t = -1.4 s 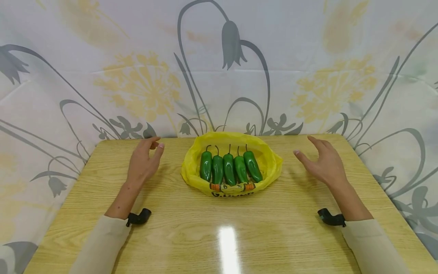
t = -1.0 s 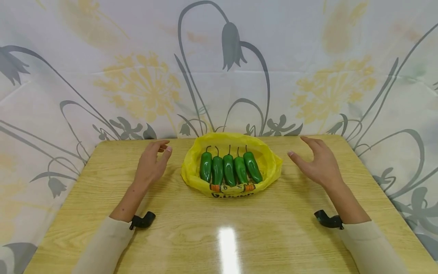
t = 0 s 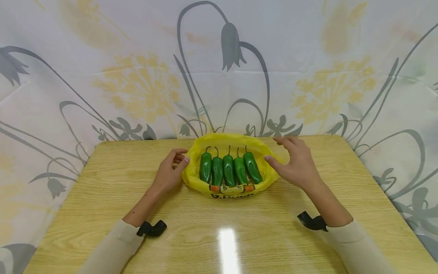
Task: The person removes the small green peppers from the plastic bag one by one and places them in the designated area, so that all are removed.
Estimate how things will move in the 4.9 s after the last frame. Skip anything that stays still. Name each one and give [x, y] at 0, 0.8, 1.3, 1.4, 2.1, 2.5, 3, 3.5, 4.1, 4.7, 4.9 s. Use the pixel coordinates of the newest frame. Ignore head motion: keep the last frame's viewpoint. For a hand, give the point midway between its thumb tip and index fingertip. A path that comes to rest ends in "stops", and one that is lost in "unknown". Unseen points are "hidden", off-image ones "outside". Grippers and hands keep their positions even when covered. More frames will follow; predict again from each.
small green pepper: [252, 167] [252, 167] [250, 165] [250, 166] [250, 164] [250, 163] [248, 162] [251, 156] [264, 147] [278, 149] [283, 151]
right hand: [271, 148] [249, 156] [249, 159] [249, 159] [250, 160] [249, 161] [247, 160] [249, 154] [264, 146] [279, 147] [283, 149]

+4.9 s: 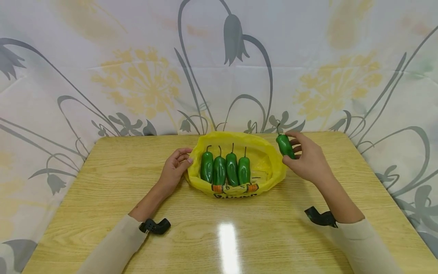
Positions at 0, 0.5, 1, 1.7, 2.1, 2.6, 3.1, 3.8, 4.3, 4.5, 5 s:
right hand: [285, 146] [292, 145] [293, 148] [294, 148] [290, 145] [278, 146] [264, 150] [247, 160] [243, 167] stops

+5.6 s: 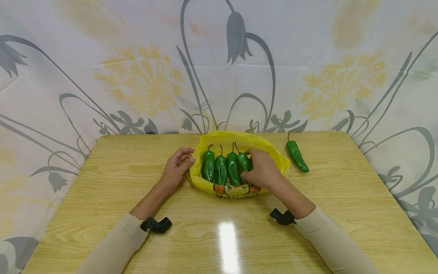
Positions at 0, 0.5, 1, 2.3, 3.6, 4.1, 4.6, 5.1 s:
small green pepper: [246, 164] [247, 157] [255, 153] [283, 150] [309, 150] [309, 152] stops
right hand: [246, 163] [247, 155] [254, 148] [283, 145] [306, 143] stops

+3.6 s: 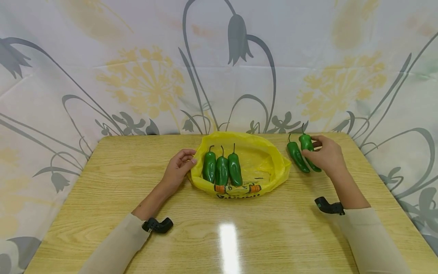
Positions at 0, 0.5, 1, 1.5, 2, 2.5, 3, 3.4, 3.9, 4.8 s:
right hand: [307, 143] [309, 147] [309, 148] [309, 145] [296, 141] [279, 144] [262, 150] [250, 154] [239, 157] [236, 164]

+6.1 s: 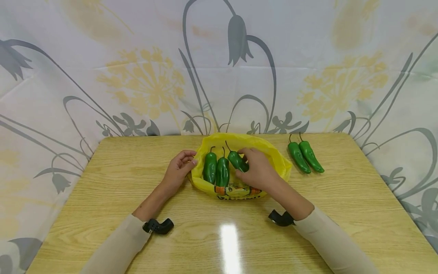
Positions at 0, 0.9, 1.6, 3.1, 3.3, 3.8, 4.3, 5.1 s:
small green pepper: [239, 162] [256, 155] [281, 151] [321, 147] [322, 148] [319, 148] [318, 150] [317, 155]
right hand: [239, 162] [256, 154] [280, 150] [321, 145] [322, 146] [320, 147] [320, 147] [311, 142]

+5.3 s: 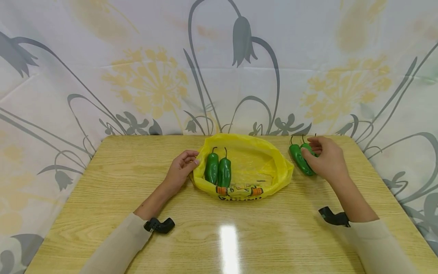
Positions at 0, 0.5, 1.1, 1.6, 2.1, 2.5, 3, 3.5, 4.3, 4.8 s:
small green pepper: [224, 172] [224, 172] [224, 172] [224, 172] [224, 172] [224, 171] [226, 170] [229, 168] [234, 164] [246, 163]
right hand: [306, 143] [286, 145] [259, 152] [242, 160] [229, 165] [224, 168] [226, 168] [230, 168] [234, 162] [244, 160]

